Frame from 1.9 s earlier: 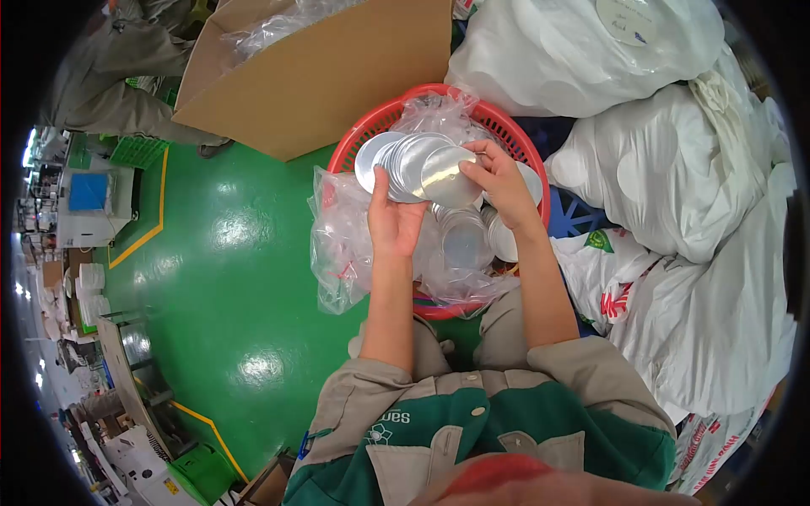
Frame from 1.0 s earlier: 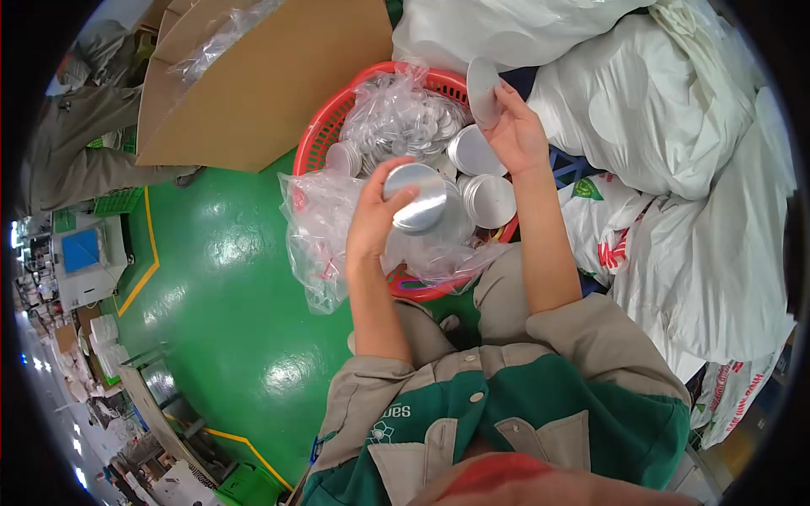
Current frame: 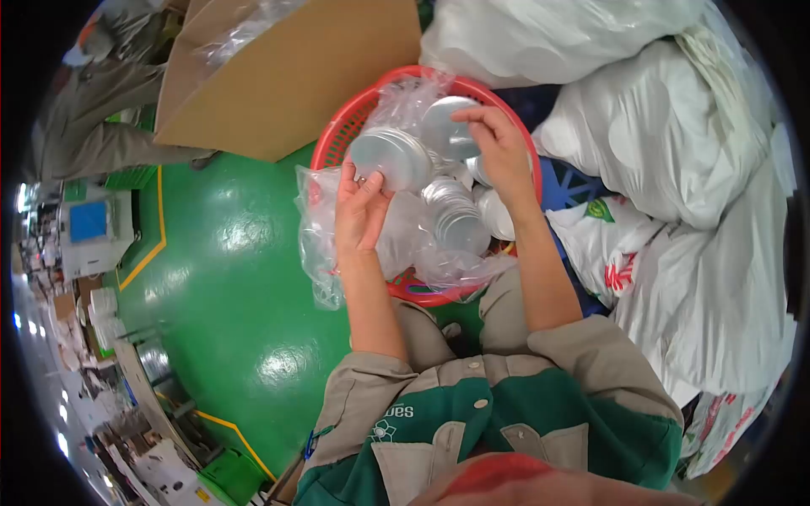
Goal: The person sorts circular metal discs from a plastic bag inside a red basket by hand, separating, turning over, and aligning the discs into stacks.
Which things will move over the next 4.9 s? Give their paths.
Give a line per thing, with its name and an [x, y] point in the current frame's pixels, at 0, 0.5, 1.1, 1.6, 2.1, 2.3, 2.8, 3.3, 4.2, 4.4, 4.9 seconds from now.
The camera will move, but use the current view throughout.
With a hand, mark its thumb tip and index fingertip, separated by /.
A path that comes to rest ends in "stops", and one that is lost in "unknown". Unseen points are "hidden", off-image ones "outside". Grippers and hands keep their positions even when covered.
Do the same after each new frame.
stack of silver metal discs: [390, 161] [396, 167] [384, 164] [412, 176] [388, 172] [390, 176] [392, 176] [436, 192] stops
thin stack of silver metal discs: [452, 128] [399, 158] [437, 130] [427, 139] [435, 114] [408, 119] [397, 130] [484, 103] [466, 116] [443, 134] [357, 158]
left hand: [379, 173]/[364, 145] [344, 164]/[362, 144] [336, 174]/[350, 147] [350, 181]/[398, 148] [332, 172]/[364, 144] [328, 173]/[370, 139] [329, 173]/[365, 142] [453, 212]/[433, 167] [395, 138]/[402, 130] [413, 149]/[401, 125] [340, 168]/[336, 166]
right hand: [473, 127]/[460, 119] [405, 176]/[394, 161] [448, 133]/[438, 117] [429, 149]/[418, 136] [435, 141]/[429, 114] [400, 172]/[407, 117] [389, 195]/[387, 132] [475, 119]/[485, 91] [484, 123]/[499, 81] [456, 138]/[454, 106] [470, 132]/[469, 110]

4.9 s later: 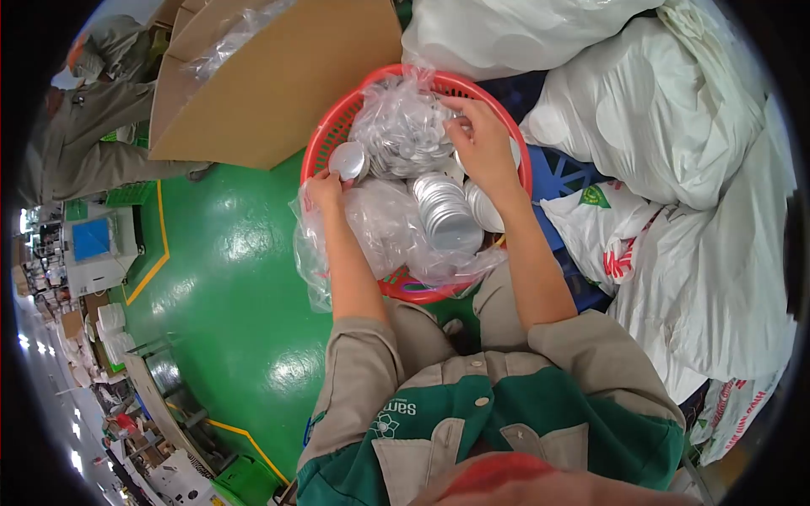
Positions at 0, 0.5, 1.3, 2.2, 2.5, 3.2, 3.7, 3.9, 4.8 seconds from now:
clear plastic bag of small discs: [404, 126] [404, 126] [394, 110] [361, 115] [356, 117] [383, 127] [339, 143] stops
tall stack of silver metal discs: hidden hidden [443, 139] [430, 151] [427, 146] [546, 88] [516, 82] [514, 79] [480, 86]
left hand: [332, 171]/[327, 170] [364, 172]/[337, 157] [383, 127]/[381, 125] [354, 131]/[352, 132] [350, 134]/[347, 135] [457, 141]/[452, 138] [492, 219]/[508, 183] [503, 217]/[521, 186] [476, 175]/[463, 144]
right hand: [449, 126]/[446, 104] [476, 110]/[473, 97] [493, 102]/[485, 95] [436, 161]/[437, 136] [441, 155]/[430, 130] [556, 89]/[562, 86] [535, 85]/[527, 76] [529, 82]/[526, 76] [513, 89]/[493, 78]

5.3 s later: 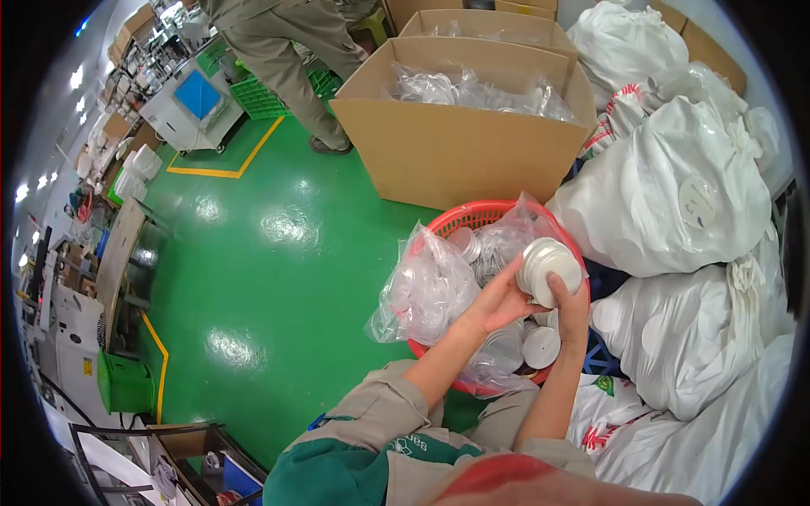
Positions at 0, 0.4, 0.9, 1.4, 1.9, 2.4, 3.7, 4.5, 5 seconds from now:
tall stack of silver metal discs: [549, 271] [544, 277] [528, 264] [533, 261] [543, 265] [548, 263] [541, 259] [546, 259] [597, 276]
left hand: [517, 255]/[546, 255] [527, 269]/[540, 263] [513, 262]/[526, 258] [504, 249]/[523, 244] [517, 258]/[533, 249] [520, 259]/[533, 245] [513, 254]/[515, 246] [518, 257]/[504, 233] [491, 242]/[500, 239]
right hand: [553, 276]/[557, 259] [561, 281]/[565, 259] [547, 268]/[549, 256] [560, 268]/[566, 254] [575, 267]/[573, 255] [580, 270]/[574, 254] [576, 272]/[576, 255] [599, 274]/[588, 256] [616, 284]/[609, 265]

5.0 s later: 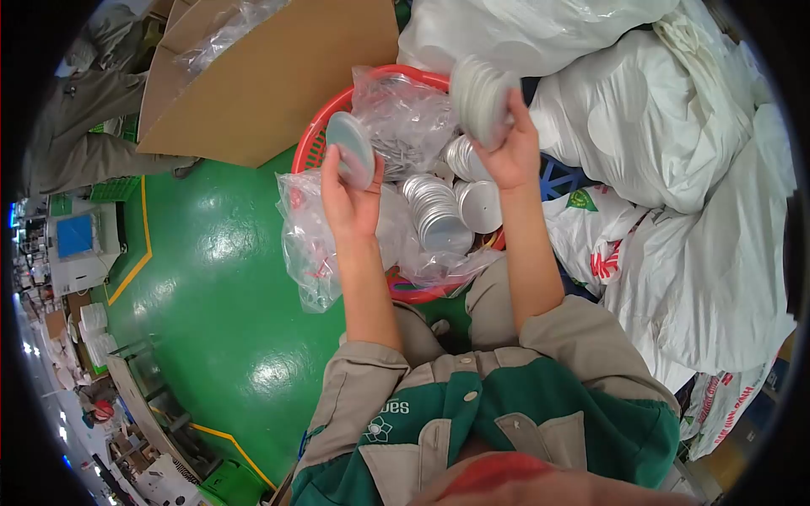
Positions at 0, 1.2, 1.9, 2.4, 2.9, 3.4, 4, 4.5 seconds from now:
tall stack of silver metal discs: [482, 101] [428, 129] [384, 139] [383, 144] [373, 148] [344, 147] [338, 153] [345, 151]
small bunch of silver metal discs: hidden hidden hidden hidden hidden [408, 137] [414, 153] [419, 167]
left hand: [329, 150]/[340, 137] [379, 137]/[418, 117] [366, 157]/[360, 133] [379, 157]/[368, 132] [368, 152]/[367, 130] [356, 149]/[362, 128] [339, 154]/[335, 137] [356, 154]/[347, 134]
right hand: [516, 96]/[494, 81] [443, 114]/[445, 98] [444, 118]/[446, 107] [433, 131]/[436, 113] [416, 145]/[423, 128] [417, 137]/[415, 98] [409, 161]/[397, 151] [410, 107]/[398, 111]

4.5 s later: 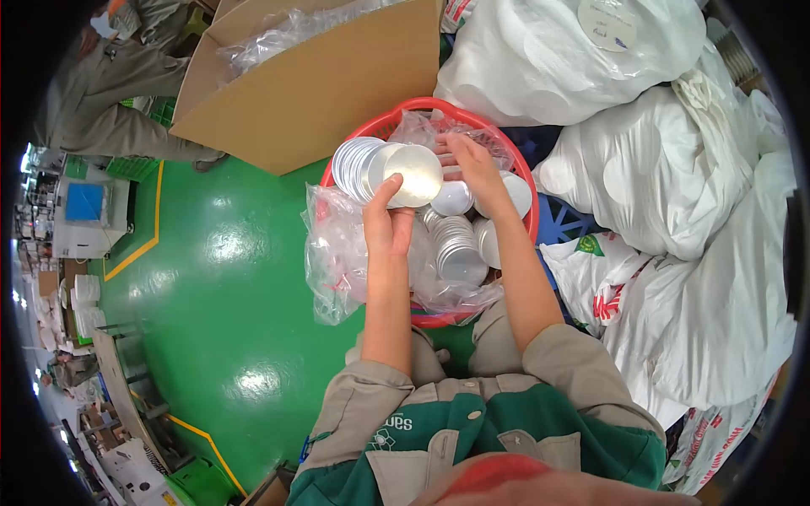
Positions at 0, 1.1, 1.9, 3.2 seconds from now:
tall stack of silver metal discs: [386, 173] [398, 171] [409, 162] [402, 162]
left hand: [397, 178]/[389, 157] [374, 169]/[389, 152] [386, 170]/[397, 152] [365, 169]/[383, 147]
right hand: [450, 141]/[437, 143] [443, 168]/[442, 153] [454, 148]/[454, 134] [452, 150]/[450, 135]

